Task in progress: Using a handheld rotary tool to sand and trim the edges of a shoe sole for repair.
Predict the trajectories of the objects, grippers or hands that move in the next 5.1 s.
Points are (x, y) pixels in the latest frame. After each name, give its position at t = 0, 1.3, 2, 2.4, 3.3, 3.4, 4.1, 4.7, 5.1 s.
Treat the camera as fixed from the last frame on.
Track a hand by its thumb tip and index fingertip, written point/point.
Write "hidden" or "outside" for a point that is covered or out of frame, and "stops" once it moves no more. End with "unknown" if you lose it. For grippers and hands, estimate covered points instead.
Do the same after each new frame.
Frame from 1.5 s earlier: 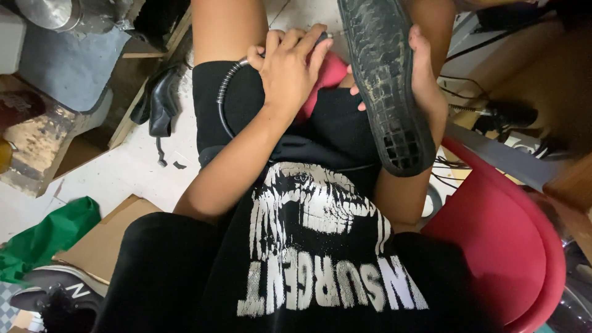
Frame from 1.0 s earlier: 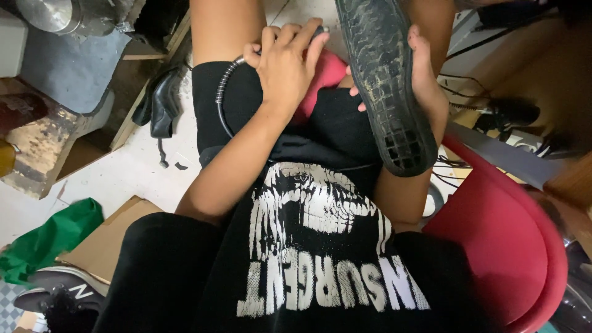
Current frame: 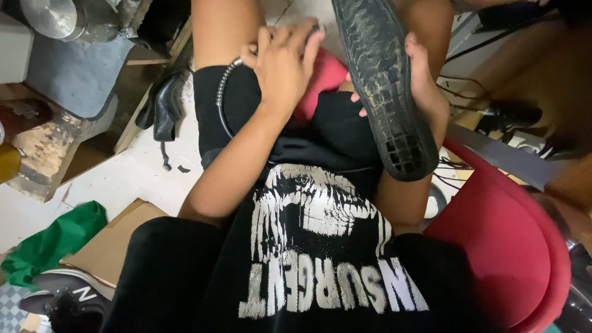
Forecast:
black shoe with treaded sole: (382, 72) (381, 77) (381, 79) (379, 79) (398, 82) (397, 83) (407, 80) (407, 83) (406, 78)
rotary tool handpiece with flexible shaft: (289, 40) (284, 38) (281, 34) (279, 31) (310, 77) (309, 75) (307, 62) (305, 46) (317, 71)
left hand: (322, 35)/(316, 26) (319, 28)/(310, 17) (314, 25)/(307, 14) (312, 22)/(305, 15) (338, 76)/(336, 68) (337, 76)/(336, 66) (336, 61)/(334, 46) (334, 42)/(333, 25) (344, 72)/(343, 61)
right hand: (409, 36)/(354, 72) (406, 36)/(354, 78) (406, 36)/(353, 81) (402, 37)/(354, 81) (427, 35)/(357, 60) (426, 36)/(358, 61) (432, 32)/(359, 57) (406, 67)/(356, 81) (434, 28)/(362, 51)

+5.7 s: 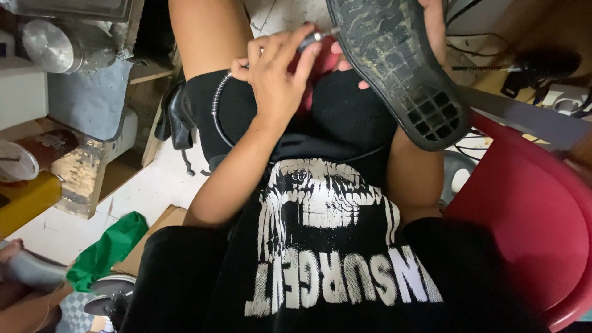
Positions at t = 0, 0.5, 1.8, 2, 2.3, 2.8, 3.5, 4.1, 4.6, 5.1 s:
black shoe with treaded sole: (396, 54) (397, 53) (377, 68) (366, 82) (400, 19) (406, 10) (450, 24) (441, 6) outside outside
rotary tool handpiece with flexible shaft: (287, 52) (277, 39) (236, 17) (235, 14) (232, 8) (220, 7) (254, 36) (282, 38) (287, 38) (280, 35)
left hand: (316, 46)/(314, 30) (303, 30)/(300, 16) (268, 2)/(258, 16) unknown
right hand: outside/(345, 27) outside/(342, 32) (394, 5)/(330, 48) (380, 16)/(324, 72) (405, 14)/(357, 39) (323, 46)/(308, 11) (349, 16)/(371, 0) (370, 8)/outside (371, 7)/outside outside

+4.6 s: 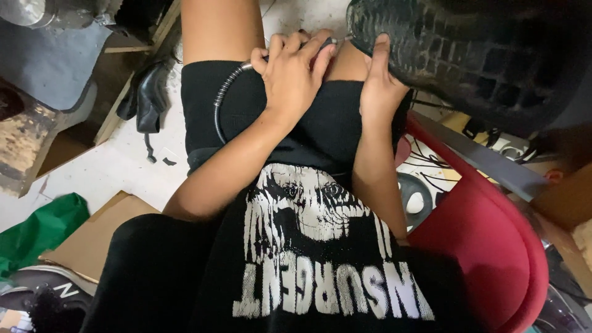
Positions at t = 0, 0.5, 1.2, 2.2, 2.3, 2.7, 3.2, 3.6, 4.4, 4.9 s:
black shoe with treaded sole: (449, 51) (449, 24) (443, 22) (411, 17) (408, 17) (409, 18) (402, 22) (395, 20) (377, 28) (368, 35)
rotary tool handpiece with flexible shaft: (301, 51) (295, 47) (293, 52) (289, 49) (288, 46) (290, 54) (287, 49) (286, 52) (287, 48) (289, 42)
left hand: (330, 47)/(330, 36) (329, 40)/(326, 28) (325, 47)/(322, 38) (320, 40)/(315, 31) (321, 37)/(316, 25) (323, 51)/(320, 42) (320, 40)/(316, 29) (319, 43)/(315, 34) (321, 39)/(318, 25) (322, 37)/(317, 23)
right hand: (382, 41)/(395, 30) (391, 36)/(414, 22) (380, 35)/(393, 21) (375, 32)/(398, 19) (375, 32)/(398, 19) (378, 32)/(396, 19) (376, 34)/(390, 21) (375, 33)/(380, 33) (365, 43)/(366, 50) (368, 55)/(391, 60)

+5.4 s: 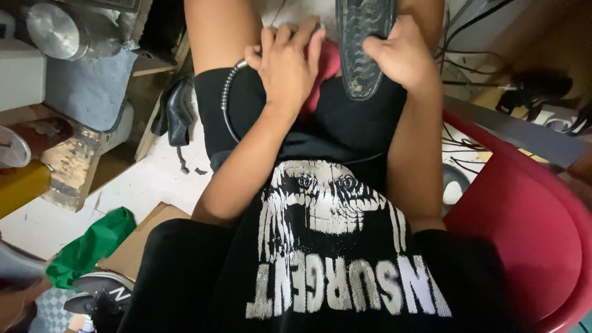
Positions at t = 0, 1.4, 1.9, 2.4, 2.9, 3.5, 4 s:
black shoe with treaded sole: (367, 20) (362, 24) (361, 17) (369, 24) outside outside (365, 21)
rotary tool handpiece with flexible shaft: (290, 43) (284, 33) (284, 36) (282, 52) (254, 40) (314, 66) (310, 48)
left hand: (321, 33)/(318, 22) (316, 22)/(310, 11) (315, 22)/(309, 10) (308, 40)/(306, 24) (276, 29)/(268, 24) (345, 72)/(334, 55) (336, 47)/(330, 32)
right hand: (373, 43)/(389, 47) (370, 49)/(388, 49) (371, 51)/(379, 52) (376, 50)/(373, 45) (385, 41)/(397, 3) (423, 16)/outside outside

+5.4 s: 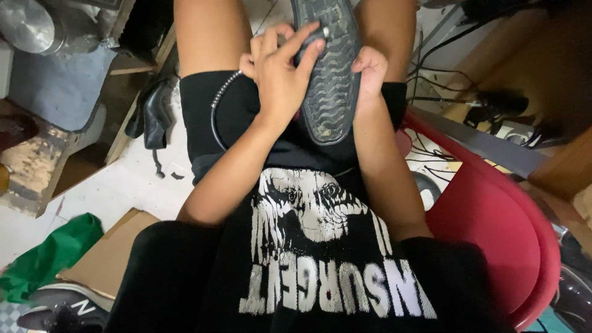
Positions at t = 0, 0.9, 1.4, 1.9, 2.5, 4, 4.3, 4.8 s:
black shoe with treaded sole: (328, 48) (327, 43) (324, 40) (323, 37) (319, 40) (322, 47) stops
rotary tool handpiece with flexible shaft: (290, 49) (286, 43) (290, 48) (288, 45) (285, 48) (271, 30) (270, 27) (267, 24)
left hand: (322, 45)/(318, 28) (316, 38)/(312, 19) (317, 39)/(312, 21) (316, 40)/(312, 20) (314, 39)/(309, 20) (301, 22)/(294, 2) (300, 18)/outside (297, 15)/outside
right hand: (355, 64)/(349, 56) (352, 69)/(356, 69) (350, 68)/(349, 62) (351, 73)/(355, 73) (350, 74)/(342, 69) (355, 77)/(332, 65) (356, 76)/(339, 68) (355, 77)/(327, 64)

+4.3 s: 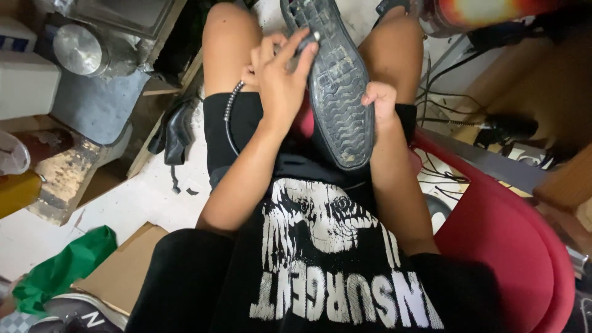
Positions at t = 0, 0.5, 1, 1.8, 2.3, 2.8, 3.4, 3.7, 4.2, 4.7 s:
rotary tool handpiece with flexible shaft: (288, 56) (285, 54) (285, 54) (285, 57) (285, 57) (284, 56) (279, 52) stops
left hand: (315, 49)/(310, 33) (312, 46)/(306, 30) (310, 45)/(304, 31) (310, 45)/(304, 31) (310, 43)/(305, 29) (309, 45)/(303, 31) (305, 39)/(298, 25) stops
right hand: (366, 99)/(350, 92) (365, 100)/(339, 88) (369, 102)/(337, 85) (368, 100)/(345, 90) (369, 99)/(341, 81) (369, 100)/(323, 78) (374, 107)/(337, 89) (390, 118)/(355, 101) (397, 122)/(363, 107) (398, 125)/(366, 111)

